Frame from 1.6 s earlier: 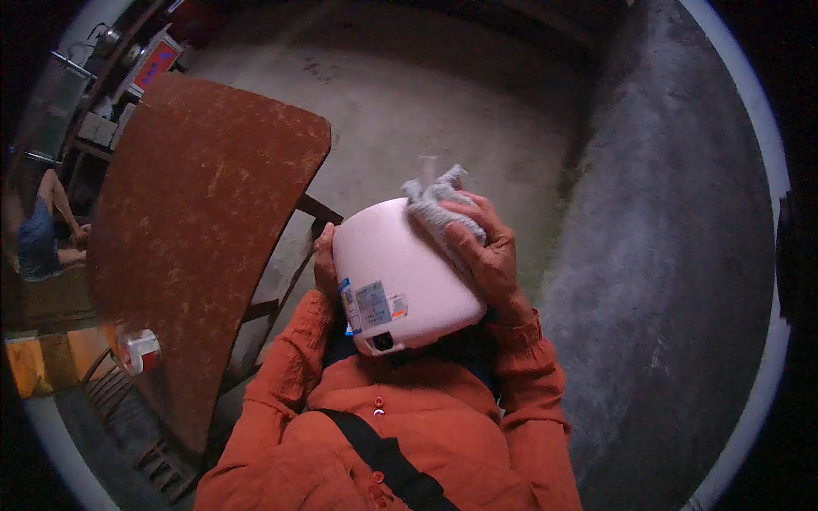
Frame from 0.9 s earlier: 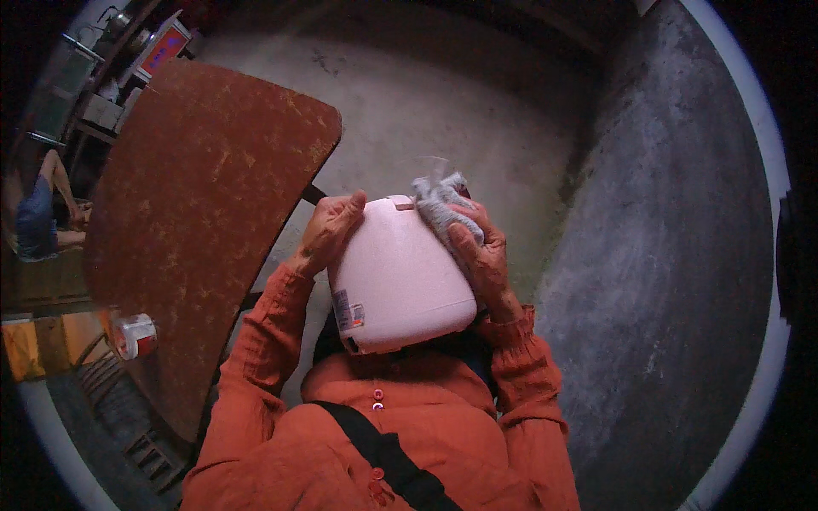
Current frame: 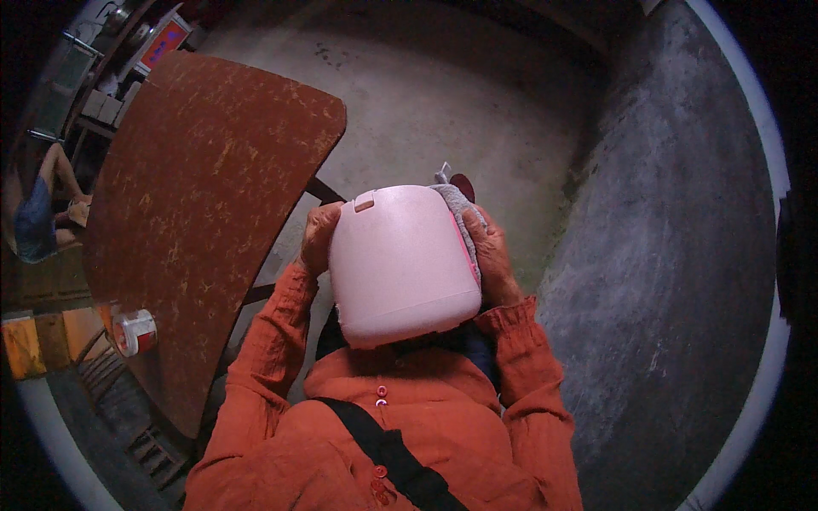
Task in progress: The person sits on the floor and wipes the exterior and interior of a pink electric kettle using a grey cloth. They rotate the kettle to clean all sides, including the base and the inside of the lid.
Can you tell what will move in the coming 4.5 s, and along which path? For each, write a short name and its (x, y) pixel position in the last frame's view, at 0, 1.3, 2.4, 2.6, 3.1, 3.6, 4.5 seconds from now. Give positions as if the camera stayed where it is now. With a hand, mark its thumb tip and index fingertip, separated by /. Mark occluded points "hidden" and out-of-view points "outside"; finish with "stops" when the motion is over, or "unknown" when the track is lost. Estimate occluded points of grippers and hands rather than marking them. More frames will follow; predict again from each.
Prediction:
grey cloth: (458, 210) (434, 193) (433, 198) (476, 211) (448, 192) (453, 250) (476, 229)
left hand: (338, 206)/(357, 226) (388, 185)/(403, 193) (394, 184)/(406, 200) (371, 183)/(375, 204) (414, 175)/(405, 194) (400, 178)/(394, 205) (386, 171)/(381, 208)
right hand: (465, 211)/(452, 202) (438, 229)/(436, 198) (431, 237)/(432, 204) (472, 244)/(474, 219) (445, 229)/(452, 202) (452, 299)/(455, 266) (467, 279)/(478, 248)

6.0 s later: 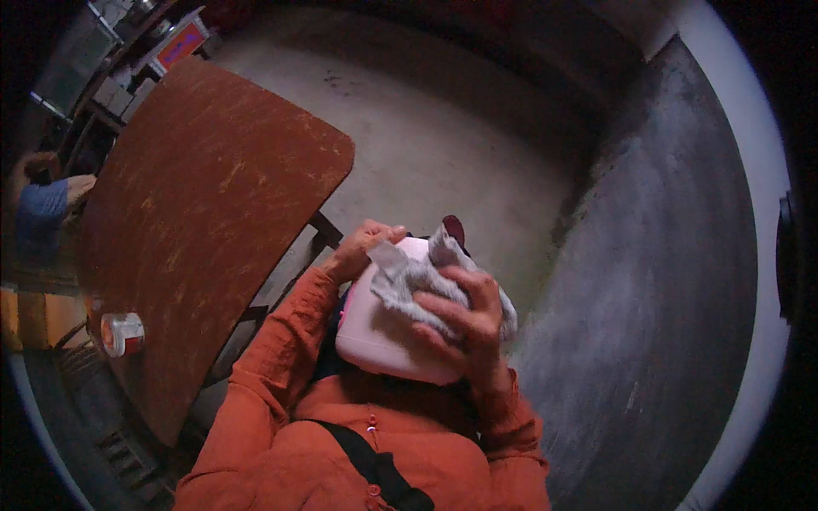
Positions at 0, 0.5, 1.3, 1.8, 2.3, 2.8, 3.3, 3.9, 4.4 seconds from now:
pink rice cooker: (396, 317) (403, 298) (402, 300) (399, 308) (402, 308) (402, 307) (398, 314) (414, 321) (415, 313)
grey cloth: (424, 281) (480, 264) (472, 260) (461, 247) (440, 244) (464, 252) (435, 258) (475, 272) (492, 273)
left hand: (399, 225)/(398, 251) (365, 224)/(375, 251) (405, 223)/(404, 237) (391, 232)/(400, 245) (389, 232)/(405, 244) (437, 226)/(433, 239) (409, 237)/(418, 249) (435, 246)/(434, 258) (420, 240)/(423, 246)
right hand: (419, 327)/(423, 295) (478, 294)/(476, 273) (471, 263)/(469, 256) (459, 270)/(455, 254) (441, 268)/(439, 251) (467, 272)/(464, 259) (432, 290)/(437, 267) (488, 303)/(485, 283) (493, 304)/(486, 288)

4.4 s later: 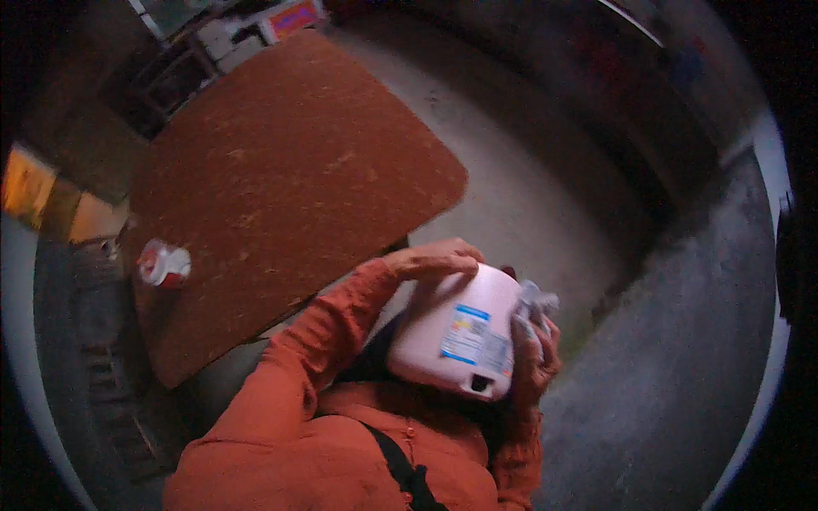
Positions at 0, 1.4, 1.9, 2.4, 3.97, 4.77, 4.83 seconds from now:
pink rice cooker: (455, 331) (469, 336) (472, 336) (489, 336) (475, 333) stops
grey cloth: (532, 312) (534, 294) (544, 300) (540, 319) (543, 290) (542, 305) (552, 312)
left hand: (477, 268)/(476, 274) (496, 269)/(480, 288) (491, 264)/(471, 284) (487, 259)/(479, 282) (514, 262)/(492, 279) (479, 250)/(465, 277) (475, 248)/(461, 276)
right hand: (526, 339)/(523, 324) (542, 308)/(533, 298) (544, 319)/(540, 307) (533, 352)/(541, 328) (545, 303)/(543, 292) (545, 314)/(539, 307) (549, 326)/(545, 316)

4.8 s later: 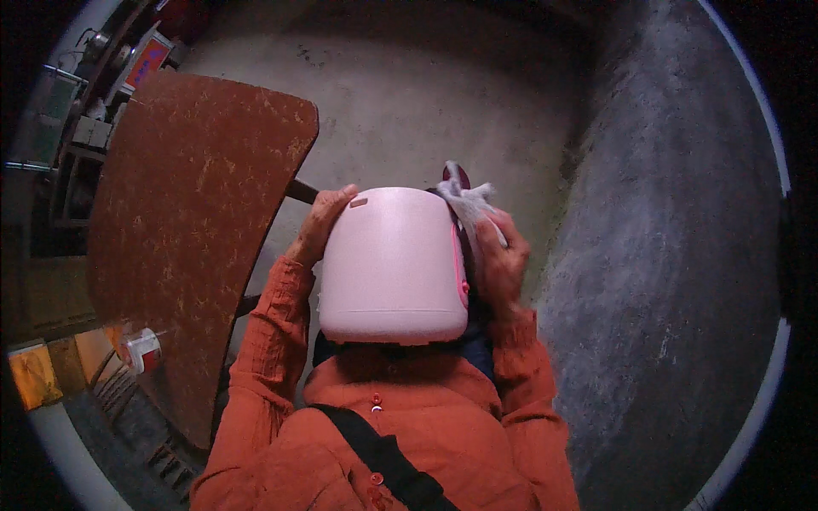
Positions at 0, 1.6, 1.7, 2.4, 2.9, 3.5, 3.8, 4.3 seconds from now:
pink rice cooker: (394, 266) (409, 278) (409, 279) (412, 277) (409, 276) stops
grey cloth: (470, 207) (456, 241) (462, 233) (474, 194) (467, 208) (466, 204) (438, 222) (429, 245)
left hand: (346, 183)/(350, 217) (389, 246)/(374, 254) (388, 245)/(373, 252) (391, 252)/(369, 257) (395, 254)/(366, 251) (356, 256)/(392, 237) (381, 229)/(365, 251) (382, 205)/(373, 246)
right hand: (472, 226)/(466, 214) (466, 290)/(487, 261) (461, 283)/(483, 256) (483, 215)/(485, 202) (475, 231)/(475, 217) (472, 234)/(479, 218) (434, 264)/(453, 235) (422, 297)/(446, 270)

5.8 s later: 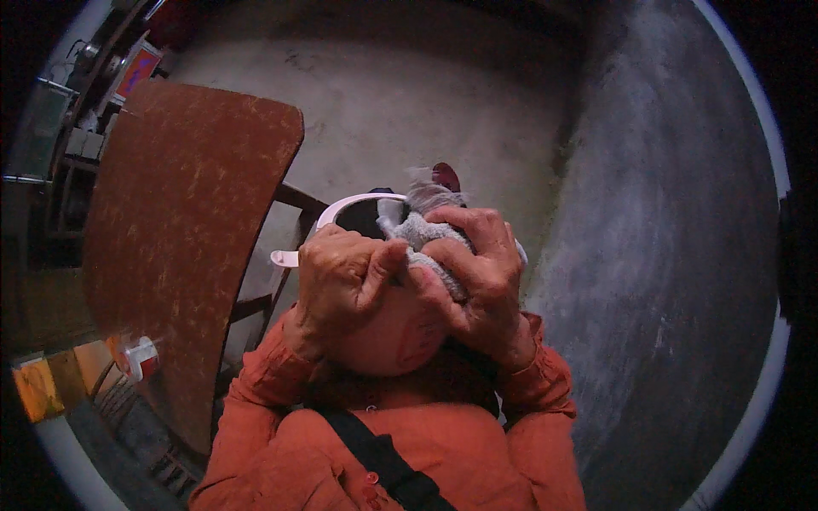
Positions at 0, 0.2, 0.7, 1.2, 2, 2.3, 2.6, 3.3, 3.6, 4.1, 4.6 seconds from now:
grey cloth: (424, 235) (443, 215) (438, 229) (443, 241) (496, 218) (479, 239) (572, 185) (449, 214) (438, 240) (423, 251) (443, 230)
left hand: (405, 245)/(377, 272) (390, 233)/(366, 264) (385, 234)/(361, 261) (373, 225)/(361, 257) (401, 254)/(362, 267) (388, 253)/(350, 262) (365, 257)/(332, 265) (429, 292)/(397, 281) (395, 279)/(358, 280) (366, 280)/(330, 285) (362, 281)/(326, 286)
right hand: (425, 264)/(433, 251) (454, 226)/(456, 218) (448, 242)/(456, 232) (449, 270)/(461, 256) (517, 199)/(514, 196) (490, 244)/(490, 232) (554, 206)/(565, 202) (456, 244)/(464, 230) (443, 292)/(455, 266) (442, 305)/(451, 280) (464, 269)/(463, 262)

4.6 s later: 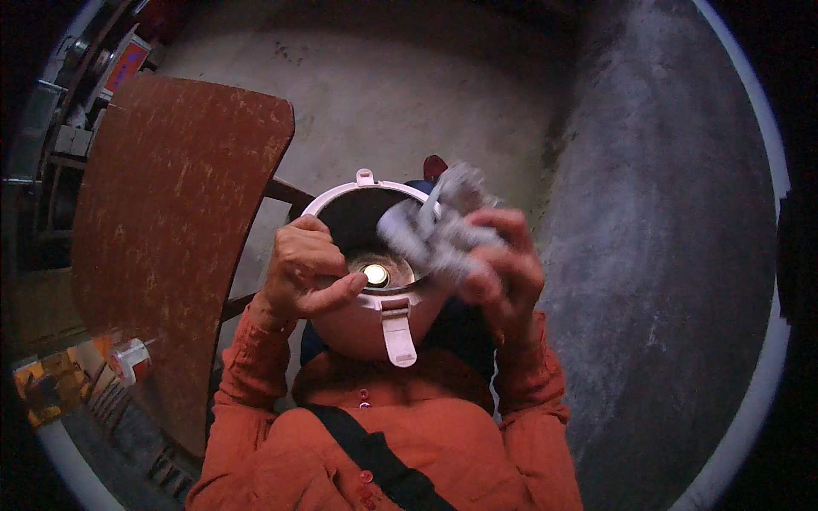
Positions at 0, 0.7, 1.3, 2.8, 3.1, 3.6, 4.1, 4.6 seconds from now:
grey cloth: (444, 227) (440, 238) (425, 174) (491, 235) (479, 238) (456, 204) (475, 237) (501, 227)
left hand: (361, 280)/(323, 285) (403, 297)/(359, 288) (389, 305)/(351, 300) (376, 304)/(342, 306) (375, 303)/(343, 305) (374, 299)/(345, 306) (369, 293)/(342, 299) (368, 286)/(342, 297)
right hand: (465, 267)/(463, 259) (449, 267)/(457, 257) (437, 174)/(446, 166) (534, 231)/(528, 221) (507, 286)/(528, 222) (458, 228)/(460, 202) (469, 266)/(482, 242) (507, 249)/(508, 239)

